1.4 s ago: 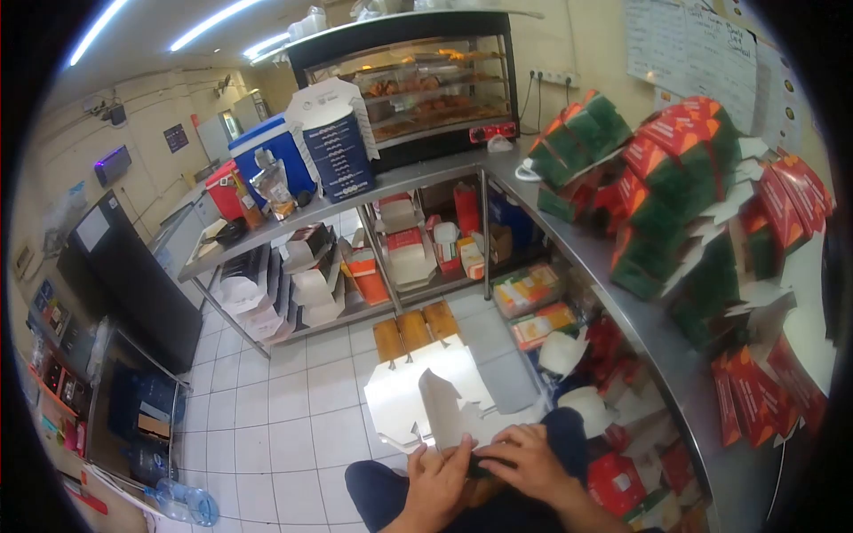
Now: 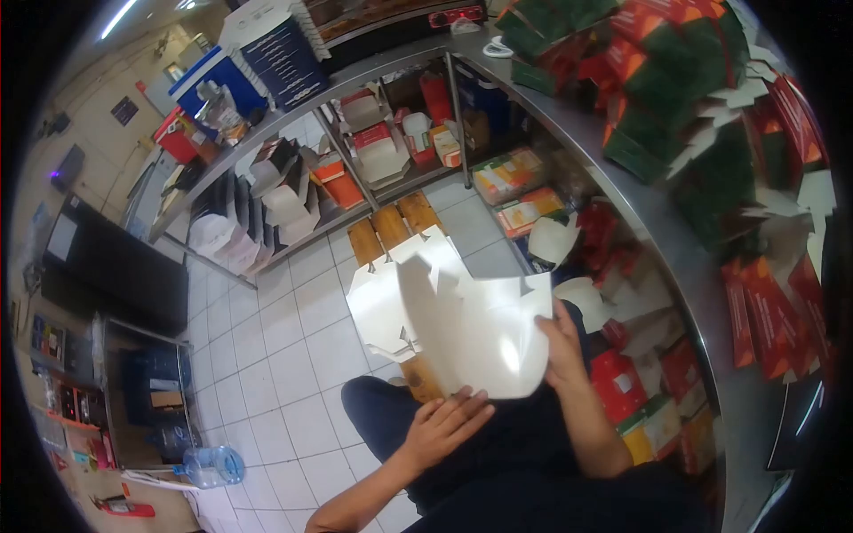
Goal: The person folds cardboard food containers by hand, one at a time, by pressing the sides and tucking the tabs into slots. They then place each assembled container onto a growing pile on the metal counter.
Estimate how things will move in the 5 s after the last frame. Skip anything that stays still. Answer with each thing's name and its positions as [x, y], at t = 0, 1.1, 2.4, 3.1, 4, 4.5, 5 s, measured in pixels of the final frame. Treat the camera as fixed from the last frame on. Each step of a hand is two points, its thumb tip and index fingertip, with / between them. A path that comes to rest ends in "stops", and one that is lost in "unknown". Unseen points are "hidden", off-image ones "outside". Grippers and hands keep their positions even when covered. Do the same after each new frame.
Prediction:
green and red cardboard food container with white inside: [477, 333] [425, 362] [546, 216] hidden hidden hidden hidden
green and red cardboard food container with white inside: [392, 296] [392, 296] [416, 276] [452, 272] [452, 421] [474, 386] [463, 392]
left hand: [466, 424]/[489, 406] [448, 380]/[459, 356] [452, 302]/[433, 276] [447, 325]/[451, 319] [479, 420]/[471, 364] [456, 409]/[459, 384] [458, 400]/[451, 390]
right hand: [533, 316]/[535, 294] [468, 393]/[473, 355] [532, 264]/[557, 233] [511, 310]/[525, 267] [502, 399]/[495, 375] [510, 379]/[505, 360] [499, 393]/[494, 382]

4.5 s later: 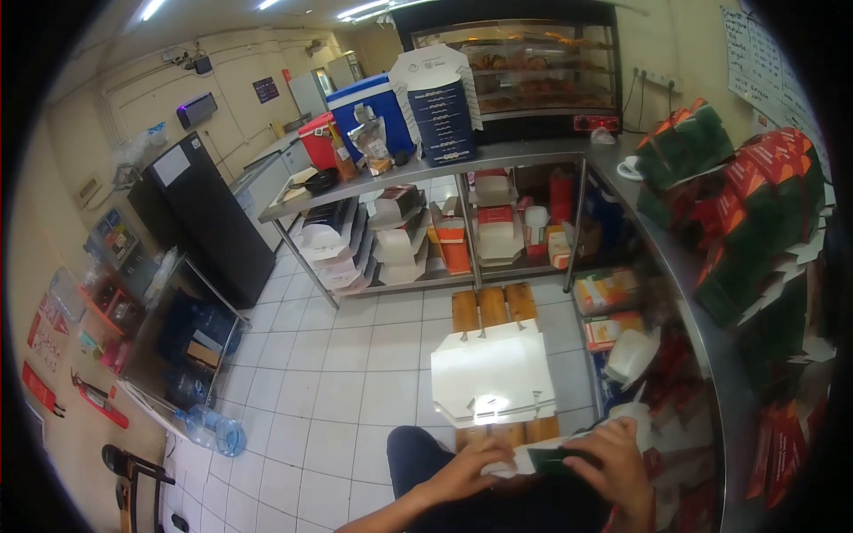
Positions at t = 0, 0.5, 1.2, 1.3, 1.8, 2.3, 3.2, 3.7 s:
green and red cardboard food container with white inside: [549, 456] [532, 459] [527, 437] [522, 434] [541, 424] [484, 426] [547, 442] [547, 414]
left hand: [503, 480]/[515, 460] [508, 473]/[505, 463] [529, 474]/[528, 450] [518, 475]/[522, 450] [516, 482]/[523, 443] [503, 418]/[515, 413] [502, 456]/[497, 465] [526, 428]/[515, 435]
right hand: [567, 464]/[570, 446] [550, 475]/[549, 465] [546, 452]/[551, 437] [536, 458]/[540, 443] [581, 439]/[586, 417] [541, 454]/[537, 441] [566, 439]/[567, 411] [535, 449]/[556, 419]

